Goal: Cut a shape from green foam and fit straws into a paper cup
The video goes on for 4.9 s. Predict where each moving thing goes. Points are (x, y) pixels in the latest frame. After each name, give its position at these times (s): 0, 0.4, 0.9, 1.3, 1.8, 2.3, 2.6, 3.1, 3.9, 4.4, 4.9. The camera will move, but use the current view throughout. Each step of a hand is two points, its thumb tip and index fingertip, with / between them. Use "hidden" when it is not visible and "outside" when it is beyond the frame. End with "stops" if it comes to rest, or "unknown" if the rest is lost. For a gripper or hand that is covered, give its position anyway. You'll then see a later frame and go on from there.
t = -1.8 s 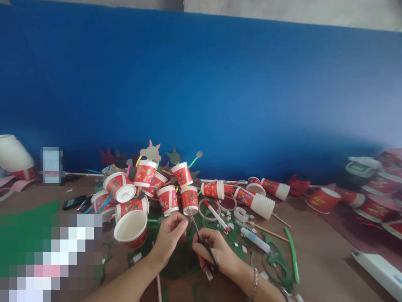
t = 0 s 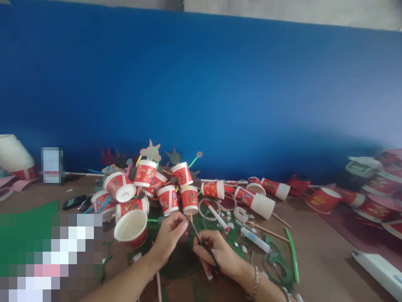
black-handled scissors: (200, 241) (201, 241) (201, 241) (201, 241) (206, 231) (207, 229) (208, 228) (213, 222) (214, 222) (226, 237) (222, 250)
small green foam disc: (187, 220) (187, 221) (187, 221) (187, 221) (194, 226) (192, 228) (190, 227) (183, 232) (179, 236) stops
rounded green foam sheet: (181, 254) (181, 254) (181, 254) (181, 254) (181, 254) (181, 254) (181, 254) (181, 254) (176, 242) stops
pale pink straw: (158, 277) (158, 277) (158, 277) (158, 277) (158, 277) (158, 277) (158, 277) (158, 277) (155, 261) stops
left hand: (189, 222)/(186, 228) (189, 222)/(185, 228) (190, 223)/(185, 229) (190, 222)/(185, 228) (194, 224)/(199, 226) (194, 226)/(192, 233) (194, 225)/(191, 233) (185, 232)/(186, 237) (198, 275)/(196, 263) (191, 272)/(192, 270) (187, 270)/(192, 272)
right hand: (190, 247)/(196, 252) (190, 247)/(195, 252) (190, 249)/(195, 252) (190, 248)/(196, 253) (195, 231)/(198, 237) (197, 230)/(200, 235) (199, 228)/(201, 232) (203, 220)/(206, 225) (204, 220)/(205, 228) (215, 245)/(221, 255) unknown

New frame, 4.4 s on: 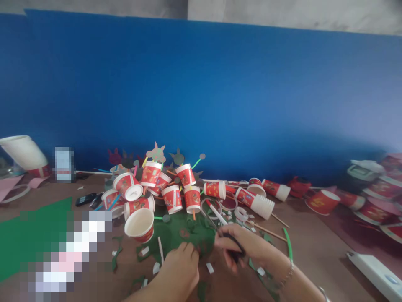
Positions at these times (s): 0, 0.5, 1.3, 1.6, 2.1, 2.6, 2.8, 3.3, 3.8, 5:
black-handled scissors: (226, 236) (223, 247) (217, 266) (217, 266) (222, 266) (219, 268) (218, 269) (215, 261) (217, 261) (219, 240)
wide red paper cup: (140, 226) (140, 226) (140, 226) (140, 226) (140, 226) (136, 224) (141, 223) (131, 225) (119, 234) (119, 234)
pale pink straw: (161, 254) (161, 254) (161, 254) (161, 254) (161, 254) (139, 274) (135, 275) stops
left hand: (193, 266)/(194, 264) (190, 264)/(195, 266) (190, 265)/(195, 267) (190, 265)/(195, 266) (189, 265)/(195, 266) (208, 257)/(214, 282) (197, 244)/(205, 271) (199, 252)/(199, 266) (199, 251)/(197, 265) (196, 254)/(192, 266)

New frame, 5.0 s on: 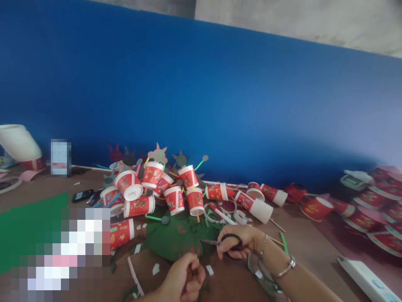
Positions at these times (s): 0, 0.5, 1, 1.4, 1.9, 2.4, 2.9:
black-handled scissors: (220, 242) (221, 241) (218, 239) (216, 238) (215, 238) (212, 236) (210, 234)
left hand: (197, 256)/(193, 268) (192, 247)/(202, 278) (193, 247)/(200, 267) (194, 249)/(200, 274) (193, 247)/(199, 270) (194, 246)/(197, 261) (188, 238)/(194, 262)
right hand: (220, 250)/(221, 260) (223, 250)/(221, 256) (219, 247)/(217, 253) (218, 247)/(215, 254) (216, 248)/(212, 253) (212, 249)/(208, 253) (210, 246)/(206, 250)

